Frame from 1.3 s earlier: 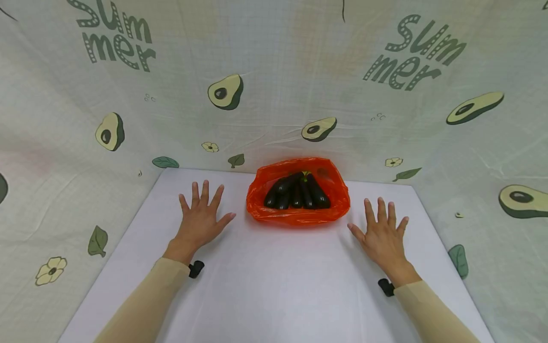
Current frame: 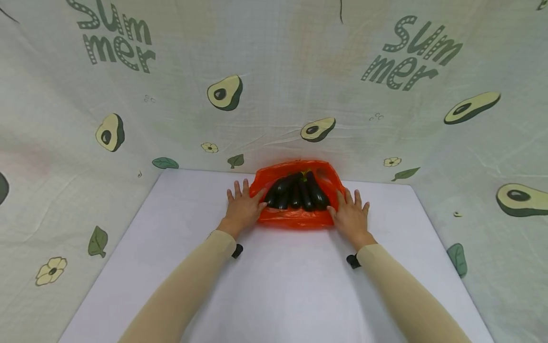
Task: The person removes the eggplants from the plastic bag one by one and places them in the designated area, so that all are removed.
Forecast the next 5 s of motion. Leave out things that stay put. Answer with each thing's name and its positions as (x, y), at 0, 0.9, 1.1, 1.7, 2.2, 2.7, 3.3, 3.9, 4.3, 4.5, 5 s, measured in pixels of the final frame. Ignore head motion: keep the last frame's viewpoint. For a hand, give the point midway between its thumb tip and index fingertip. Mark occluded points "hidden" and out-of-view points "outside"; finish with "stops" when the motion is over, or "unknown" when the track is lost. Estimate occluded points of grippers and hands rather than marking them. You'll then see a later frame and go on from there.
red plastic bag: (297, 194) (282, 211) (277, 213) (278, 217) (277, 221) stops
left hand: (266, 197) (240, 219) (234, 224) (242, 206) (235, 218) (234, 221) (234, 221) (232, 217) (232, 215) stops
right hand: (337, 200) (323, 224) (319, 227) (318, 234) (319, 235) (314, 237) (316, 235) (315, 233) (317, 230) (319, 221) (309, 202)

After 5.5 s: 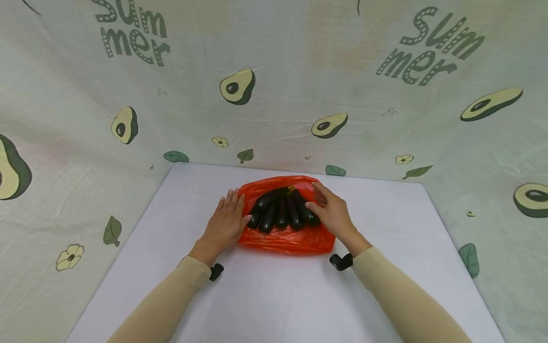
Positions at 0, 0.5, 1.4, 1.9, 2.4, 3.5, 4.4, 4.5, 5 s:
dark purple eggplant: (305, 208) (303, 208) (301, 205) (298, 202) (309, 197) (353, 194) (352, 206) (352, 207) (350, 211)
right hand: (311, 194) (308, 196) (304, 201) (300, 204) (312, 199) (360, 189) (358, 203) (357, 203) (356, 207)

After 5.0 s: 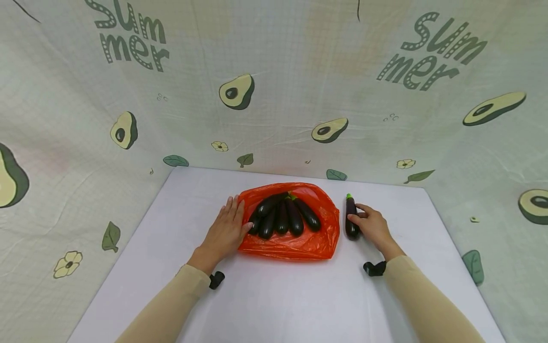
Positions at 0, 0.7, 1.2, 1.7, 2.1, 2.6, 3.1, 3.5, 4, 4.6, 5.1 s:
right hand: (357, 212) (357, 213) (361, 212) (363, 204) (344, 194) (308, 197) (306, 203) (308, 204) stops

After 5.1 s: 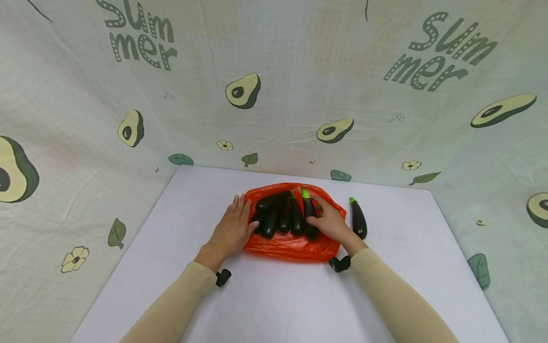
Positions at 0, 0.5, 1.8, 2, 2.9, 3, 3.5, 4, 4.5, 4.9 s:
dark purple eggplant: (309, 212) (312, 211) (342, 210) (348, 208) (378, 208) (379, 209) (379, 214) (375, 219) stops
right hand: (311, 208) (315, 207) (349, 205) (355, 203) (387, 201) (387, 202) (386, 207) (381, 212) stops

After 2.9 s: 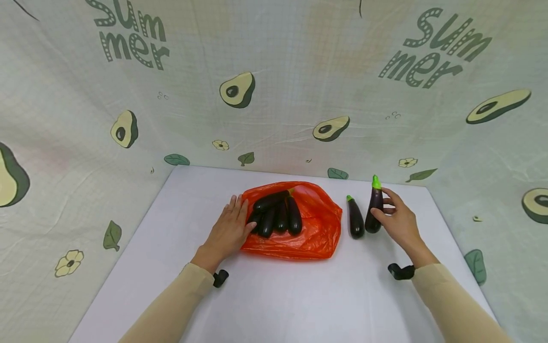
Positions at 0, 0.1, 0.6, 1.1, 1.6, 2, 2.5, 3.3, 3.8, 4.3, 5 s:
dark purple eggplant: (374, 206) (376, 207) (376, 212) (372, 217) stops
right hand: (383, 199) (384, 200) (382, 205) (378, 210) (375, 211) (374, 211) (375, 210) (376, 210) (368, 200) (328, 195) (296, 201)

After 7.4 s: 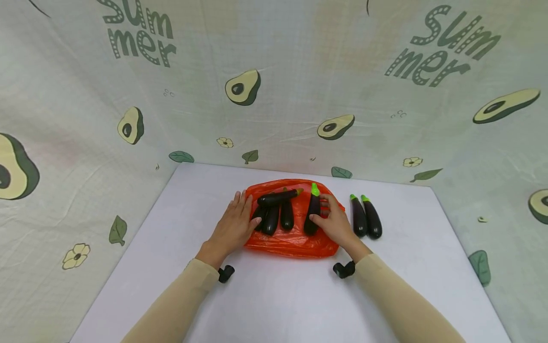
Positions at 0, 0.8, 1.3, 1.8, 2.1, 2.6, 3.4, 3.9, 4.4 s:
dark purple eggplant: (313, 210) (317, 211) (320, 210) (324, 209) (327, 208) (334, 207) (356, 202) (380, 202) (389, 206)
right hand: (318, 207) (323, 205) (327, 203) (332, 202) (334, 202) (341, 199) (366, 193) (388, 191) (398, 196)

